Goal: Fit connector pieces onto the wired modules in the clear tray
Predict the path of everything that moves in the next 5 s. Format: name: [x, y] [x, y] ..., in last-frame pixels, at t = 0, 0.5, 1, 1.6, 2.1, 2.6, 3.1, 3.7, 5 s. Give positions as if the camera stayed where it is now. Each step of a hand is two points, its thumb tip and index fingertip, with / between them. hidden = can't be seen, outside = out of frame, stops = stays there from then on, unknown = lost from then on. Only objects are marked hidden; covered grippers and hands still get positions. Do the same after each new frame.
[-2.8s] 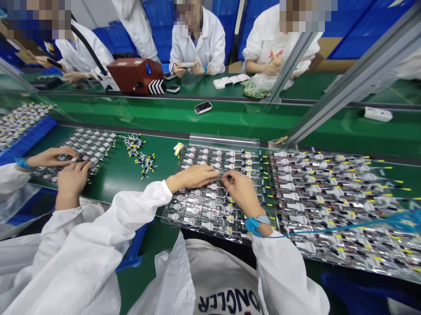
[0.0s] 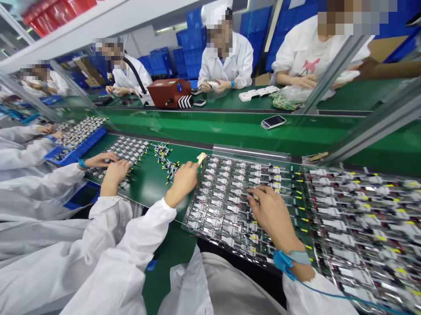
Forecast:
small yellow-tipped connector piece: hidden [176, 174] [196, 164] [252, 179] [250, 183] [246, 182] [246, 180] [242, 181] [241, 181]
left hand: [196, 174]/[199, 170] [176, 175]/[176, 174] [196, 166]/[196, 166] [243, 182]/[248, 181] [233, 182]/[240, 185] [237, 185]/[240, 185] [238, 185]/[240, 183] stops
right hand: [251, 195]/[247, 192] [254, 196]/[251, 193] [258, 194]/[254, 188] [262, 187]/[256, 181] [256, 186]/[252, 184] [253, 183]/[249, 182] [252, 182]/[248, 180] [247, 183]/[243, 183] [246, 183]/[242, 183]

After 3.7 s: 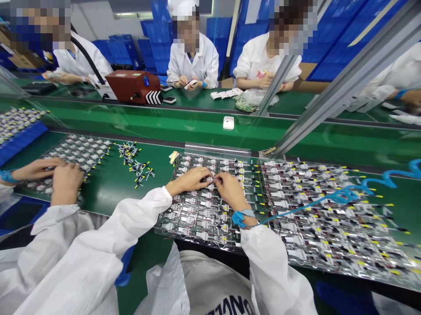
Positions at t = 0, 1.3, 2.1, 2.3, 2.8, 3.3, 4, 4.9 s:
small yellow-tipped connector piece: hidden hidden hidden hidden [149, 172] [149, 163] [176, 169] [212, 173]
left hand: [211, 182]/[213, 178] [211, 182]/[213, 179] [171, 172]/[174, 165] [151, 185]/[153, 180] [149, 175]/[150, 174] [150, 164]/[148, 164] [169, 166]/[170, 165] [204, 174]/[212, 176]
right hand: [217, 180]/[215, 180] [217, 180]/[214, 180] [233, 181]/[232, 178] [230, 182]/[228, 180] [229, 183]/[227, 182] [231, 183]/[228, 182] [216, 187]/[213, 181] [239, 175]/[234, 173]

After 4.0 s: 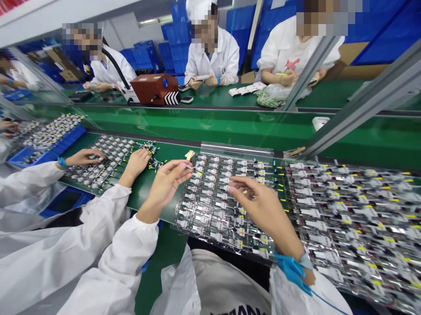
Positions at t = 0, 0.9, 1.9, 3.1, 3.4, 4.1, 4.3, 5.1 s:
small yellow-tipped connector piece: [191, 167] [228, 172] [231, 171] [231, 171] [230, 172] [229, 171] [231, 172] hidden
left hand: [185, 165]/[185, 163] [219, 173]/[228, 176] [226, 175]/[229, 171] [227, 174]/[229, 171] [228, 174]/[228, 171] [227, 174]/[228, 172] [225, 175]/[228, 170] [210, 158]/[209, 156]
right hand: [231, 188]/[229, 181] [258, 176]/[253, 173] [235, 173]/[233, 173] [234, 173]/[231, 175] [234, 173]/[231, 174] [233, 173]/[229, 174] [234, 173]/[233, 171] [230, 166]/[229, 160]

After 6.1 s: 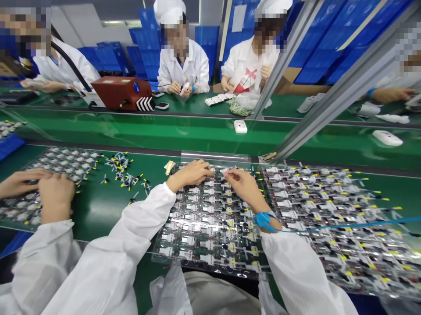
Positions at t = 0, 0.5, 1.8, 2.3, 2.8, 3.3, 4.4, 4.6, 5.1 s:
small yellow-tipped connector piece: [222, 173] [220, 172] [215, 171] [214, 173] [214, 173] [215, 174] [214, 175] [213, 174] hidden
left hand: [206, 176]/[213, 177] [212, 178]/[213, 173] [211, 176]/[212, 174] [210, 177]/[215, 174] [210, 178]/[216, 175] [210, 179]/[215, 176] [212, 179]/[215, 177] [211, 179]/[214, 177] [161, 177]/[163, 173]
right hand: [225, 175]/[222, 177] [224, 177]/[220, 178] [218, 175]/[214, 174] [218, 175]/[215, 175] [218, 176]/[214, 177] [218, 176]/[214, 177] [217, 177]/[213, 179] [217, 177]/[214, 176] [229, 177]/[228, 177]

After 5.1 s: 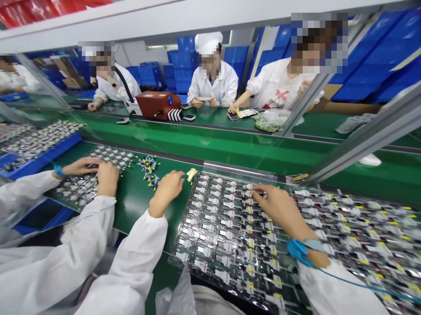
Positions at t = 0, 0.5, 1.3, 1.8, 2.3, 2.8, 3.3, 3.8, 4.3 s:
small yellow-tipped connector piece: hidden [178, 188] [244, 179] [248, 182] [241, 180] [236, 180] stops
left hand: [184, 181]/[186, 178] [180, 189]/[177, 188] [236, 178]/[242, 176] [227, 181]/[234, 185] [234, 185]/[236, 183] stops
right hand: [252, 192]/[250, 191] [251, 195]/[246, 193] [249, 180]/[251, 180] [252, 181]/[248, 179] [243, 185]/[240, 183] [239, 183]/[237, 184] stops

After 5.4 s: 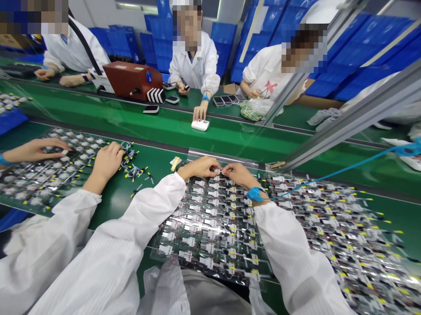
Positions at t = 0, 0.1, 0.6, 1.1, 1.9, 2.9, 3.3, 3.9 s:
left hand: [217, 173]/[221, 172] [217, 173]/[221, 172] [215, 173]/[221, 171] [216, 173]/[221, 171] [216, 174]/[220, 171] [145, 177]/[150, 174] [151, 175]/[153, 172] [156, 182]/[157, 179]
right hand: [224, 173]/[221, 174] [225, 173]/[221, 174] [224, 172]/[221, 174] [223, 172]/[221, 174] [229, 166]/[227, 168] unknown

